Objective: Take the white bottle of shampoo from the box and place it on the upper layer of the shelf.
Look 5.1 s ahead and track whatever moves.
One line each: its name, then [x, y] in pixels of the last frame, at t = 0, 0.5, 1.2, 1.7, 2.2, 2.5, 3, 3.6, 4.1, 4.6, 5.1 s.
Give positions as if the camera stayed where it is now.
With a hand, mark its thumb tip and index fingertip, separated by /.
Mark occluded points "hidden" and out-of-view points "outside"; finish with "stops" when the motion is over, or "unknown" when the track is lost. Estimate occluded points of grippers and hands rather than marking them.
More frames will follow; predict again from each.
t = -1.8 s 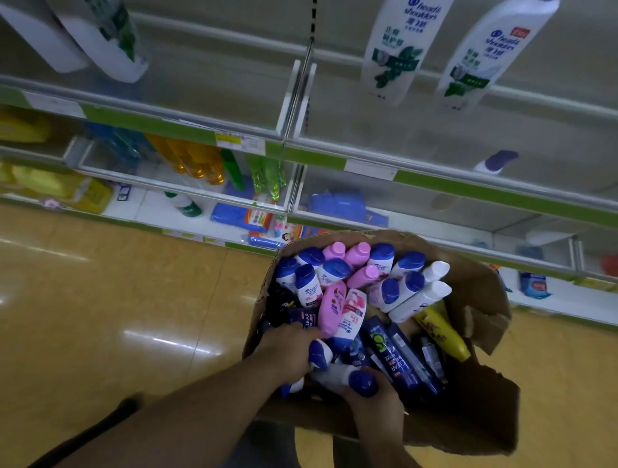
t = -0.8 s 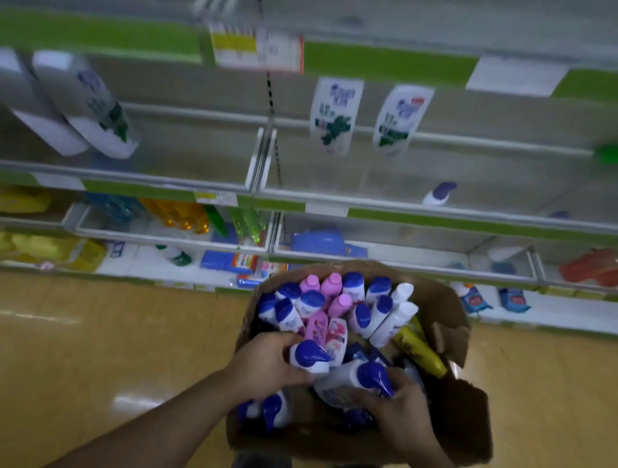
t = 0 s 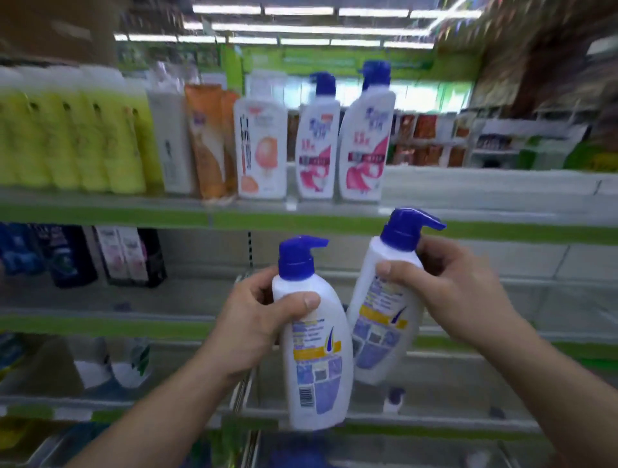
white pump shampoo bottle with lemon label: [386, 304] [438, 132] [428, 158] [431, 155] [411, 151] [404, 152] [428, 121] [428, 121] [428, 121] hidden hidden
white pump shampoo bottle with lemon label: [314, 347] [310, 218] [338, 159] [350, 140] [323, 140] [327, 135] [378, 131] [446, 137] [435, 150] [423, 150] [421, 149]
left hand: [311, 305]/[314, 287] [315, 153]/[311, 150] [354, 91]/[337, 101] [370, 64]/[350, 74] [339, 69]/[319, 75] [346, 68]/[330, 73] [411, 59]/[375, 76] [475, 93]/[414, 81] [439, 166]/[404, 148] [439, 173]/[412, 152] [437, 184]/[412, 158]
right hand: [381, 271]/[384, 264] [438, 64]/[451, 96] [411, 118]/[436, 135] [418, 174]/[425, 161] [389, 160]/[410, 154] [385, 159]/[408, 155] [398, 120]/[415, 86] [422, 149]/[436, 116] [427, 172]/[422, 142] [422, 169]/[422, 156] [421, 165]/[418, 154]

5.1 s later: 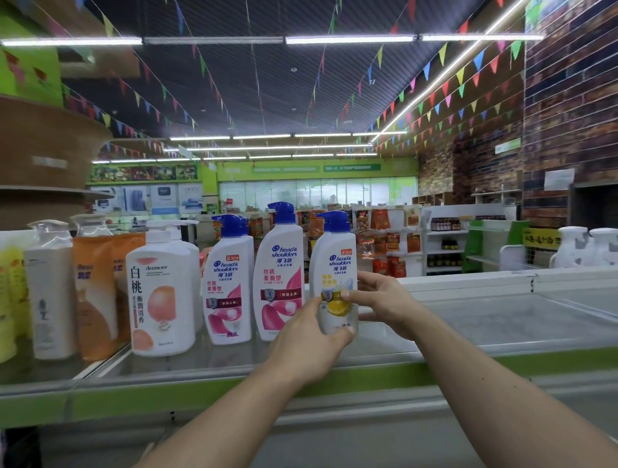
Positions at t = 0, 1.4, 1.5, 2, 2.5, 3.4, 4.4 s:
left hand: [352, 322]/[327, 288] outside/[300, 465] outside outside unknown
right hand: [340, 293]/[338, 278] [312, 457]/[315, 454] outside unknown

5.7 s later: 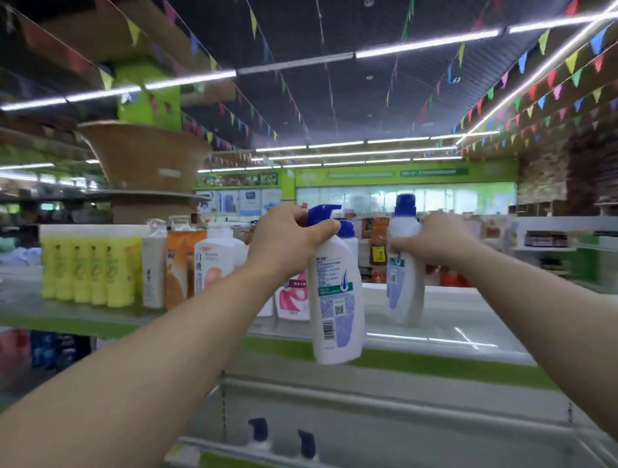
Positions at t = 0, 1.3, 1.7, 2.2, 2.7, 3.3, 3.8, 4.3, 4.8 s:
white pump shampoo bottle with green leaf label: [405, 267] [404, 279] [394, 275] [386, 271] [388, 260] hidden hidden hidden hidden
white pump shampoo bottle with green leaf label: [334, 294] [388, 288] [385, 286] [373, 287] [381, 286] [390, 282] [384, 280] [382, 281] hidden
left hand: [339, 219]/[322, 232] [405, 238]/[372, 229] [409, 290]/[373, 269] [371, 292]/[366, 277] [378, 295]/[375, 266] [384, 290]/[371, 293] [368, 312]/[354, 307] [346, 335]/[342, 332] outside
right hand: [387, 245]/[418, 251] [386, 280]/[403, 271] [384, 289]/[389, 281] [374, 288]/[387, 281] [377, 286]/[383, 285] [385, 292]/[387, 277] [379, 289]/[385, 275] [384, 289]/[390, 287] outside

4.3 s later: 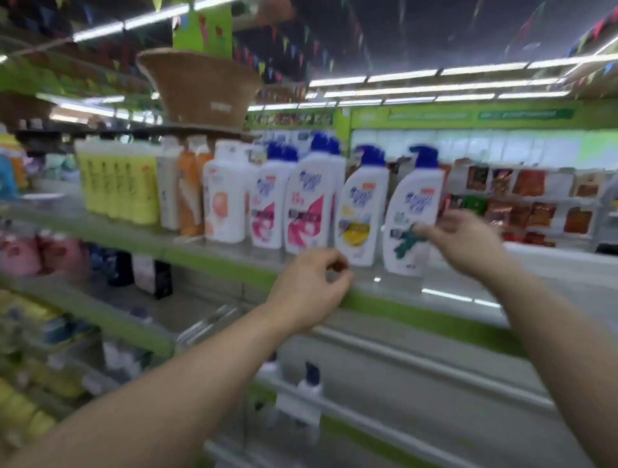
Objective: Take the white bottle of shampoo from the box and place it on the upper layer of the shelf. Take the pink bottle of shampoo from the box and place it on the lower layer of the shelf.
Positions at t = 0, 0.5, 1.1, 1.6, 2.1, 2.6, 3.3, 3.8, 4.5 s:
small pink shampoo bottle: hidden outside outside outside outside outside outside outside [209, 301]
small pink shampoo bottle: hidden outside outside outside outside outside outside outside [113, 384]
left hand: [350, 274]/[348, 270] outside/[161, 467] outside outside outside outside outside outside [109, 361]/[113, 343]
right hand: [411, 227]/[421, 227] [236, 429]/[233, 436] outside outside outside outside outside outside [217, 284]/[217, 280]

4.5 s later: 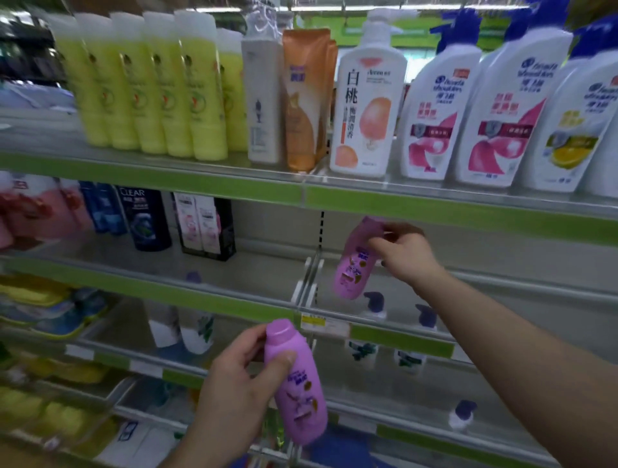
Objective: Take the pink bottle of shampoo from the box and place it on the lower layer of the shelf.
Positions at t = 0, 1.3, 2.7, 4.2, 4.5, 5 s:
small pink shampoo bottle: [356, 261] [333, 232] hidden hidden hidden hidden
small pink shampoo bottle: [295, 384] [252, 308] [337, 241] hidden hidden hidden
left hand: [289, 359]/[288, 335] [243, 285]/[240, 266] [289, 304]/[288, 297] outside outside outside
right hand: [364, 238]/[362, 232] [335, 217]/[334, 225] [329, 251]/[340, 243] outside outside outside

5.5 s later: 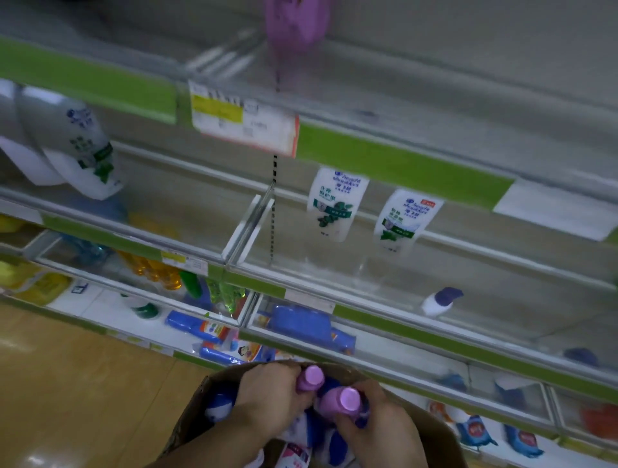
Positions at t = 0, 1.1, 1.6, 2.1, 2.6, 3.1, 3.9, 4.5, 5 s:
small pink shampoo bottle: [339, 403] outside [299, 12] outside outside outside outside outside hidden
small pink shampoo bottle: [309, 379] hidden hidden hidden outside outside outside [255, 16] hidden
right hand: [333, 416]/[342, 387] outside outside outside outside outside outside [407, 316]/[397, 317] outside

